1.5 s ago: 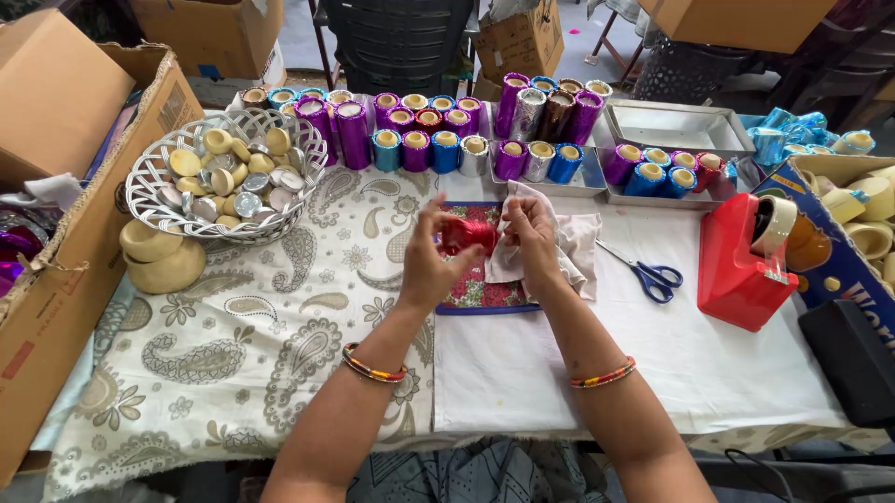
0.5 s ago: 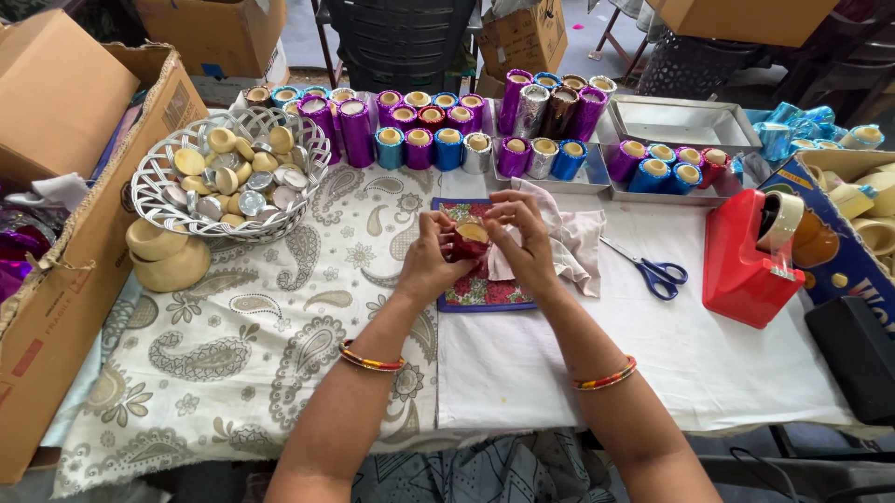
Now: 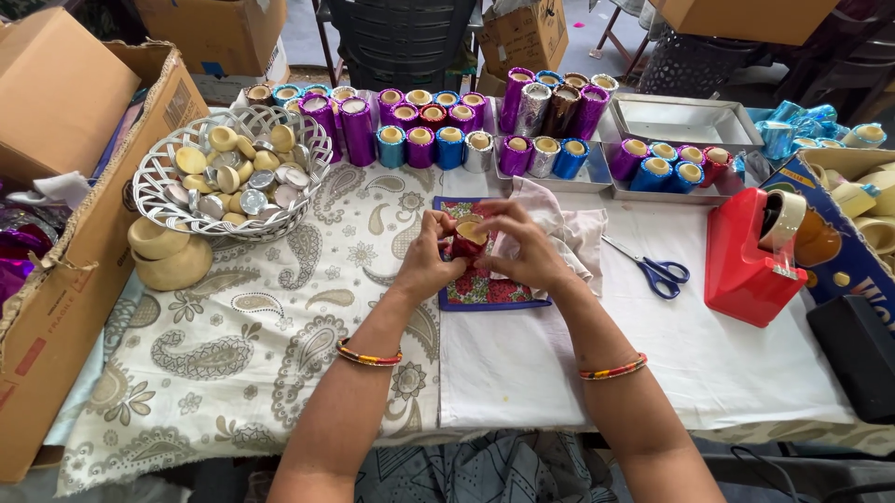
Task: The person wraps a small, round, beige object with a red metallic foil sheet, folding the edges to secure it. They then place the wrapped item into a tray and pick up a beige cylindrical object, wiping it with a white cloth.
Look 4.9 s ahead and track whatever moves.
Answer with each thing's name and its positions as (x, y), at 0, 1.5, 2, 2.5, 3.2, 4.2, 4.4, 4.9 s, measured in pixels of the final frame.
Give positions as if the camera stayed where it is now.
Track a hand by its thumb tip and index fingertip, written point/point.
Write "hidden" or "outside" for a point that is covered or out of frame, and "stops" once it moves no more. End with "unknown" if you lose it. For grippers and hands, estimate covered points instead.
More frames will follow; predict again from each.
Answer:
left hand: (473, 258)/(450, 225) (473, 248)/(444, 231) (470, 258)/(445, 226) (473, 261)/(450, 227) (476, 256)/(447, 227) (475, 261)/(447, 226) (480, 265)/(447, 229) (476, 262)/(466, 241)
right hand: (473, 266)/(475, 234) (473, 261)/(477, 222) (477, 233)/(489, 215) (491, 220)/(499, 217) (482, 233)/(498, 217) (509, 210)/(514, 210) (522, 204)/(531, 189) (510, 221)/(485, 239)

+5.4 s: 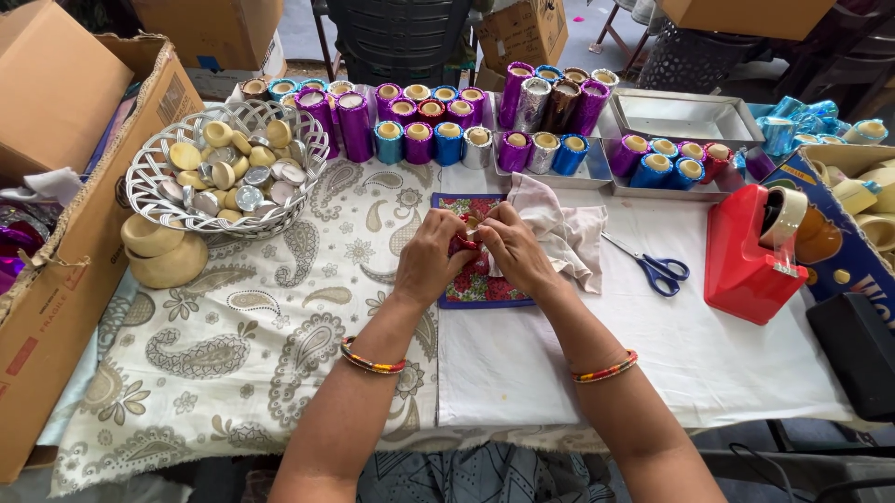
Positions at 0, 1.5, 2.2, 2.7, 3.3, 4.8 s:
left hand: (476, 253)/(462, 232) (466, 241)/(463, 222) (469, 240)/(464, 229) (473, 232)/(466, 225) (469, 237)/(453, 209) (475, 244)/(455, 223)
right hand: (483, 227)/(477, 237) (487, 228)/(480, 226) (477, 240)/(473, 229) (503, 213)/(490, 185) (482, 233)/(473, 209) (486, 221)/(480, 211)

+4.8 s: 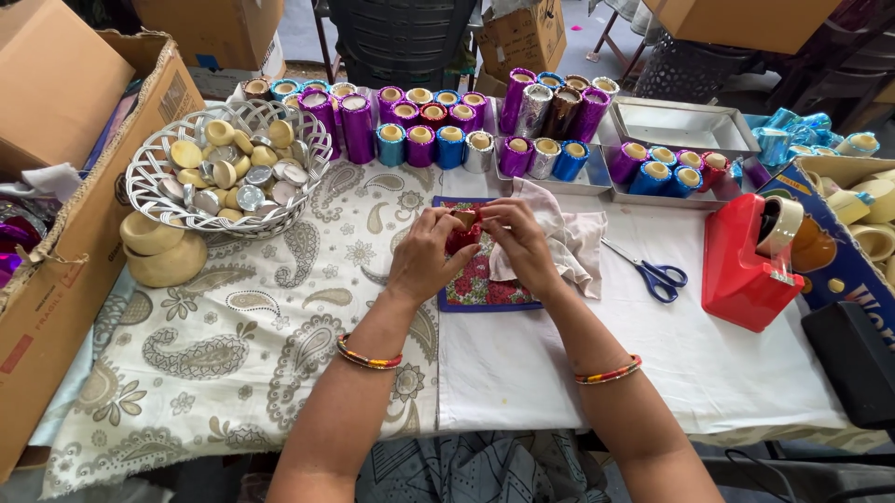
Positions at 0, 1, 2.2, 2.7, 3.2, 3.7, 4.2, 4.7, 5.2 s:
left hand: (476, 247)/(457, 226) (479, 263)/(454, 196) (466, 244)/(452, 202) stops
right hand: (488, 224)/(482, 214) (537, 201)/(504, 202) (488, 227)/(487, 220) (478, 242)/(478, 236) (474, 263)/(476, 249) (475, 257)/(486, 247) (474, 252)/(472, 244) (474, 262)/(471, 248) (470, 267)/(471, 247)

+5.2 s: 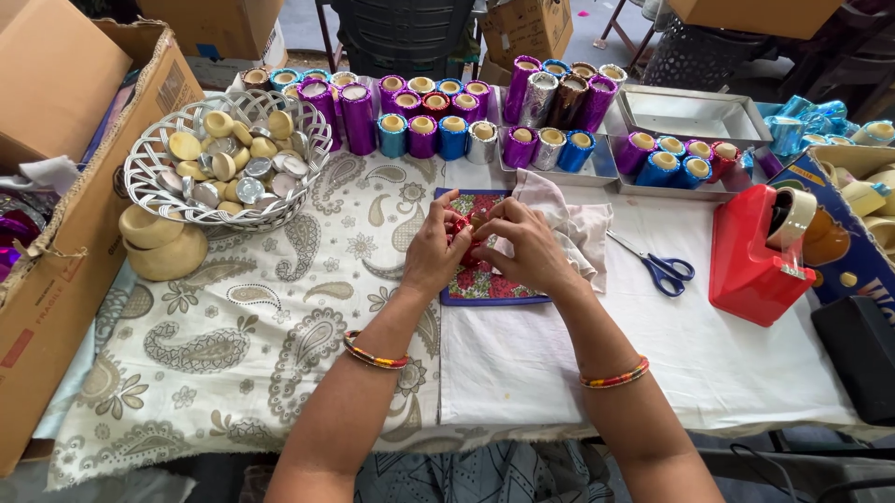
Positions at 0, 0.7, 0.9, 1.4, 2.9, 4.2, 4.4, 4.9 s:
left hand: (469, 226)/(452, 192) (471, 219)/(452, 215) (487, 231)/(468, 235) (486, 248)/(469, 221) (482, 246)/(491, 201) (481, 254)/(462, 206) (481, 257)/(465, 223) (483, 254)/(477, 227)
right hand: (476, 259)/(476, 239) (477, 253)/(475, 240) (482, 251)/(476, 239) (483, 250)/(479, 230) (476, 247)/(473, 228) (479, 247)/(481, 242) (482, 248)/(482, 244) (487, 241)/(485, 239)

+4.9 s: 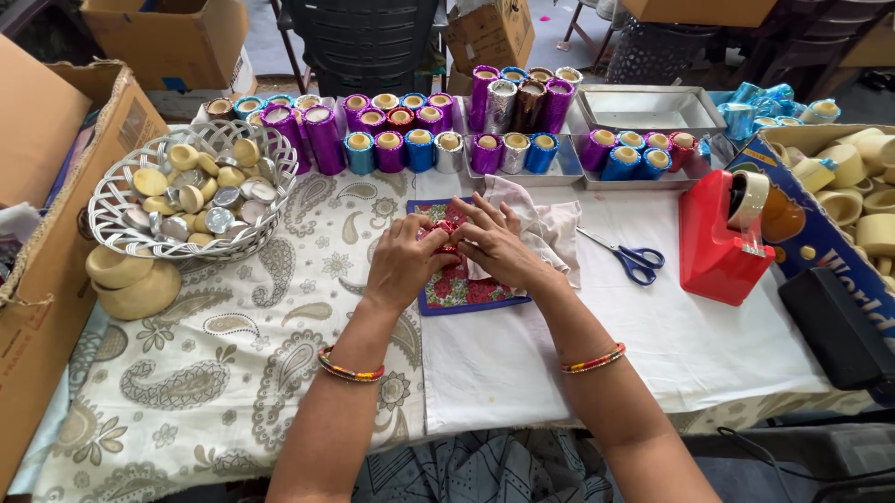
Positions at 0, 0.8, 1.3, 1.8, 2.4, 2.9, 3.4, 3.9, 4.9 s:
left hand: (455, 261)/(446, 235) (457, 257)/(434, 223) (457, 258)/(444, 229) (453, 256)/(445, 215) (455, 258)/(446, 208) (440, 265)/(430, 196) (269, 187)/(274, 154) (212, 195)/(194, 198) (431, 217)/(428, 210)
right hand: (457, 248)/(456, 246) (456, 250)/(454, 241) (453, 249)/(455, 237) (451, 253)/(452, 245) (451, 246)/(453, 243) (441, 259)/(432, 242) (445, 254)/(429, 236) (442, 250)/(432, 238) (441, 246)/(449, 229)

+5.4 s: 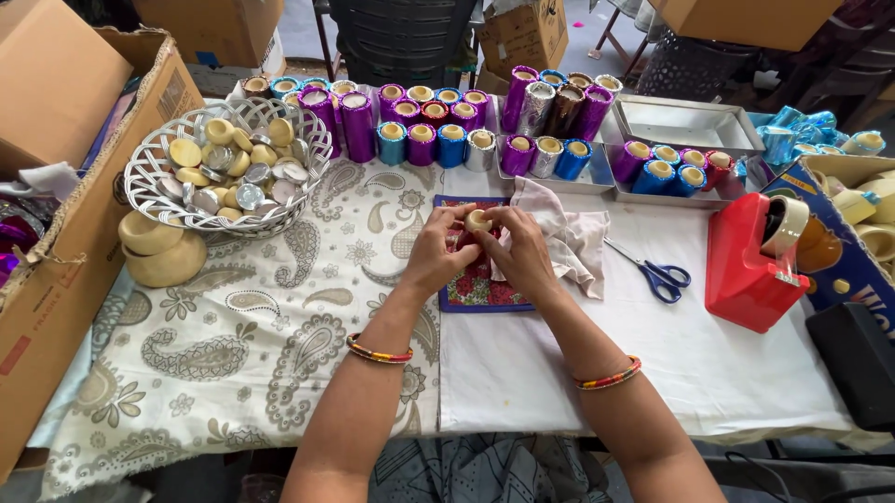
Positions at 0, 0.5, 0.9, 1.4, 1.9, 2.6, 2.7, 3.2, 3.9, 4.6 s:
left hand: (476, 245)/(475, 206) (474, 231)/(473, 217) (477, 227)/(474, 213) (458, 218)/(468, 204) (464, 224)/(471, 218) stops
right hand: (479, 233)/(486, 214) (485, 241)/(492, 221) (480, 242)/(487, 224) (482, 239)/(481, 211) (478, 234)/(477, 223) (484, 237)/(478, 229) (486, 238)/(478, 229) (507, 230)/(488, 217) (506, 230)/(491, 219) (494, 235)/(483, 226)

